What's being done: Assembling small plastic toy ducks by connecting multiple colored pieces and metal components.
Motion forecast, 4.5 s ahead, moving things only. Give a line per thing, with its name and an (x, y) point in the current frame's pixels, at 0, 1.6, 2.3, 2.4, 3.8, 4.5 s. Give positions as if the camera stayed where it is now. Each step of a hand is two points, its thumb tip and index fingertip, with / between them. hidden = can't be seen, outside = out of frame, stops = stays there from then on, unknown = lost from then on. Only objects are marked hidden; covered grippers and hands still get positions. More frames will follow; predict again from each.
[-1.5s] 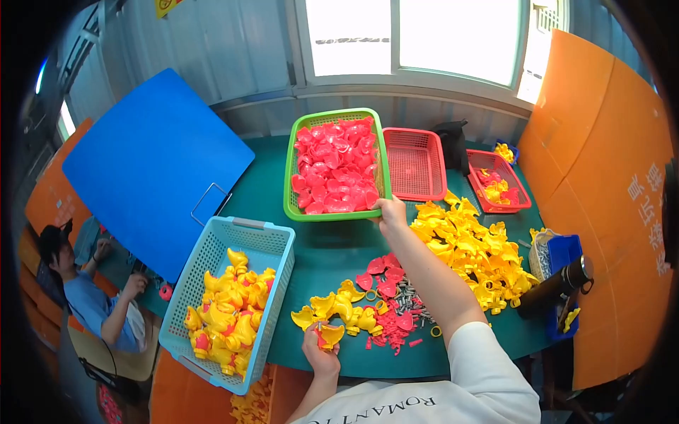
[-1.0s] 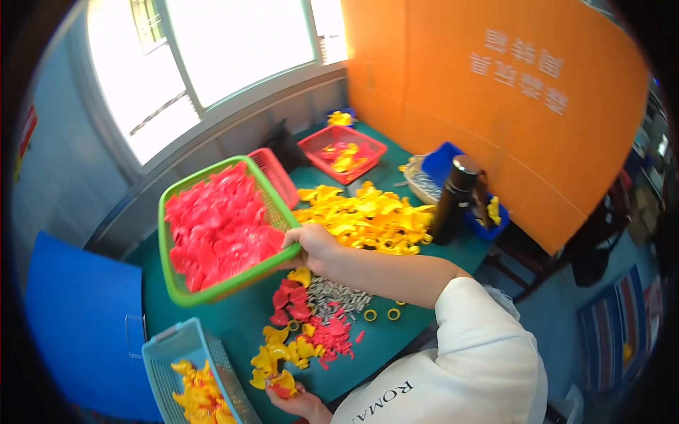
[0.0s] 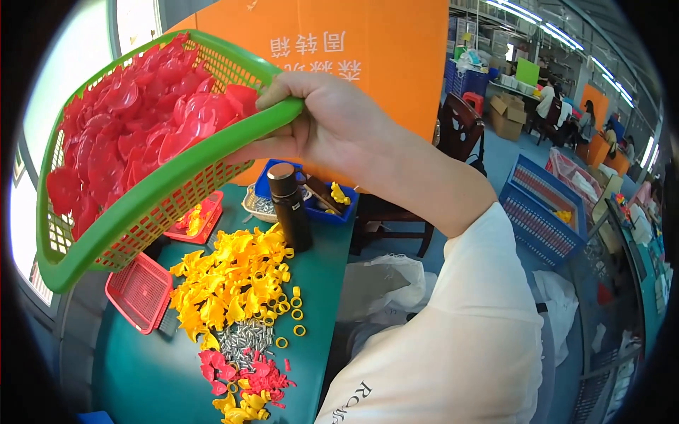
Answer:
green basket of red plastic pieces: (154, 154) outside (148, 397) stops

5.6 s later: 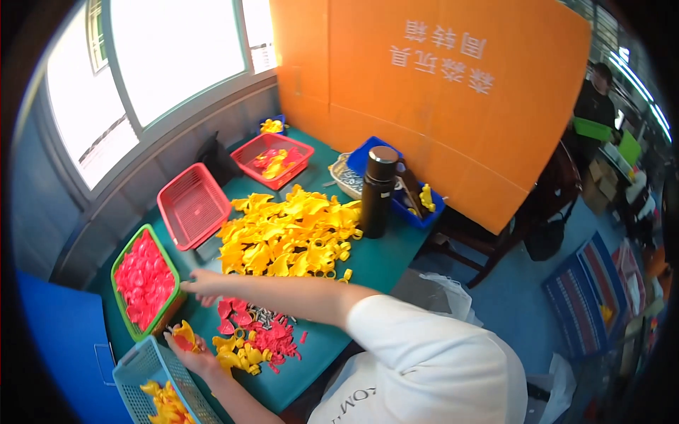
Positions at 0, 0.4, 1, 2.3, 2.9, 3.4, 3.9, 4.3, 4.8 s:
green basket of red plastic pieces: (146, 281) (152, 275) (152, 239) (333, 247) hidden hidden hidden hidden hidden
yellow duck body with red piece and metal pin: (185, 337) (171, 347) (176, 371) (192, 378) (182, 377) (175, 375) (196, 387) outside outside
left hand: (163, 336)/(172, 324) (152, 347)/(161, 337) (159, 364)/(168, 363) (177, 372)/(186, 367) (168, 375)/(174, 368) (160, 371)/(164, 363) (186, 385)/(191, 382) outside outside
right hand: (179, 287)/(190, 279) (164, 292)/(165, 281) (161, 288)/(160, 276) (454, 370)/(430, 357) (396, 366)/(375, 338) (249, 383)/(246, 365) (280, 381)/(276, 366) (284, 395)/(277, 387) (319, 365)/(314, 360)

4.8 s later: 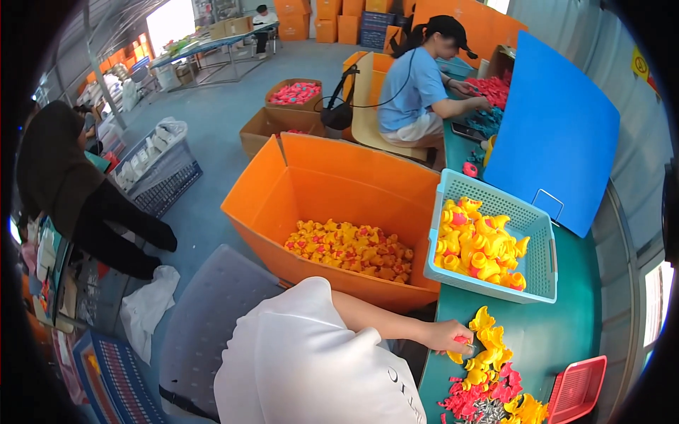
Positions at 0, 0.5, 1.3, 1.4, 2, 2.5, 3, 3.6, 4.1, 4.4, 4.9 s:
yellow duck body with red piece and metal pin: (458, 348) (461, 350) (499, 341) (501, 341) (512, 335) (514, 324) (505, 365) (504, 375) (497, 386) stops
small red plastic peg: (443, 418) (443, 418) (443, 418) (443, 418) (443, 418) (443, 418) (450, 408) (457, 396) (423, 403) (446, 401) (457, 383)
left hand: (469, 353)/(463, 349) (472, 354)/(466, 350) (508, 338)/(505, 339) (510, 337)/(507, 338) (518, 339)/(520, 330) (524, 320)/(525, 318) (516, 350)/(512, 359) (512, 366)/(510, 369) (506, 376)/(500, 382) (500, 385)/(496, 386) (499, 383)/(496, 383)
right hand: outside outside (521, 412)/(524, 408) (521, 411)/(525, 408) (522, 402)/(526, 399) (523, 345)/(535, 338) (514, 379)/(526, 371) (487, 406)/(496, 404) (460, 411)/(471, 409) (486, 405)/(494, 404) (493, 393)/(501, 390)

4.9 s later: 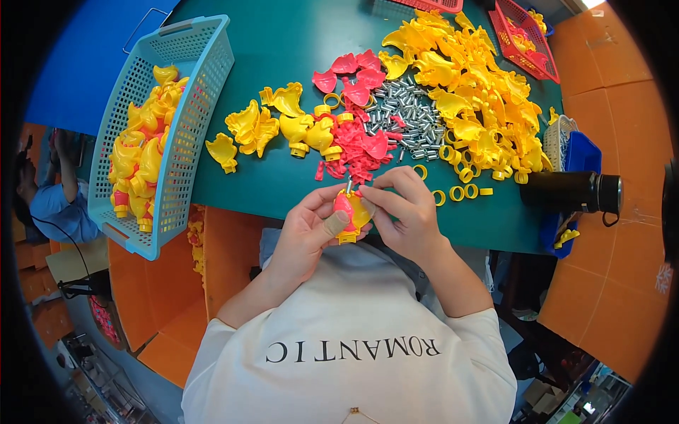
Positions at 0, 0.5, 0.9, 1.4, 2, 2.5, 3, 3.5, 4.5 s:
yellow duck body with red piece and metal pin: (351, 215) (351, 228) (288, 176) (367, 206) (377, 182) (381, 192) (349, 258) (338, 356) (375, 248)
small red plastic peg: (359, 194) (362, 213) hidden hidden hidden hidden hidden hidden hidden
yellow duck half shell: hidden hidden hidden hidden (508, 143) (470, 146) (368, 206) (364, 303) (417, 261)
left hand: (345, 208)/(350, 189) (351, 230)/(356, 202) (263, 176)/(277, 154) (342, 193)/(362, 175) (356, 172)/(367, 156) (364, 194)/(376, 164) (341, 278)/(357, 229) (330, 374)/(354, 330) (369, 257)/(373, 212)
right hand: (370, 202)/(367, 191) (367, 218)/(364, 208) (456, 156)/(462, 143) (450, 134)/(447, 133) (500, 143)/(506, 130) (494, 131)/(487, 131) (386, 232)/(382, 191) (356, 323)/(364, 286) (401, 289)/(423, 239)

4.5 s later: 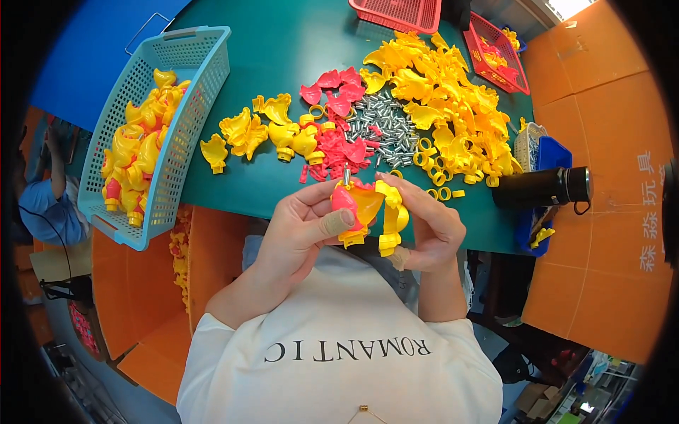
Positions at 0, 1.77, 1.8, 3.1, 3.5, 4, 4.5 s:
yellow duck body with red piece and metal pin: (355, 210) (367, 197) (371, 196) (378, 189) (417, 151) (398, 161) (345, 185)
yellow duck half shell: (393, 216) (382, 194) (380, 183) (382, 184) (421, 146) (402, 154) (347, 181)
left hand: (350, 213)/(352, 183) (373, 225)/(369, 162) (374, 223)/(368, 161) (368, 206)/(377, 176) (373, 188)/(375, 173) (351, 195)/(350, 187) (341, 201)/(343, 175)
right hand: (380, 250)/(396, 191) (373, 231)/(397, 174) (372, 227)/(398, 167) (369, 198)/(380, 172) (415, 154)/(422, 145) (392, 173)/(402, 152) (345, 203)/(346, 175)

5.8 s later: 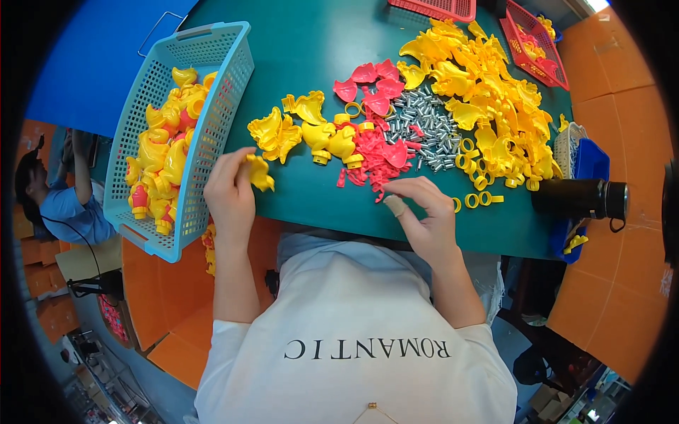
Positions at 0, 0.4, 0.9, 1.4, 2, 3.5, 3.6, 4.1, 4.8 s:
yellow duck half shell: (259, 173) (444, 174) stops
yellow duck half shell: (289, 138) (289, 138) (313, 175) (331, 227) (356, 224) (378, 221) (373, 221) (376, 237) (376, 237)
small red plastic insert: hidden hidden hidden hidden (392, 188) (388, 206) (385, 206) (384, 226) (385, 228)
small metal pin: hidden hidden hidden hidden hidden hidden (413, 160) (373, 210) (375, 215)
left hand: (251, 166)/(254, 153) (291, 156)/(266, 132) (316, 206)/(295, 183) (319, 213)/(333, 207) (347, 223)/(356, 205) (380, 209)/(384, 197) (374, 207)/(382, 197) (371, 217)/(382, 219) (371, 220)/(385, 219)
right hand: (383, 209)/(383, 187) (437, 189)/(451, 169) (366, 195)/(369, 166) (388, 199)/(391, 186) (394, 194)/(391, 180) (418, 164)/(423, 162) (419, 164)/(422, 162) (385, 214)/(378, 208) (395, 213)/(382, 213)

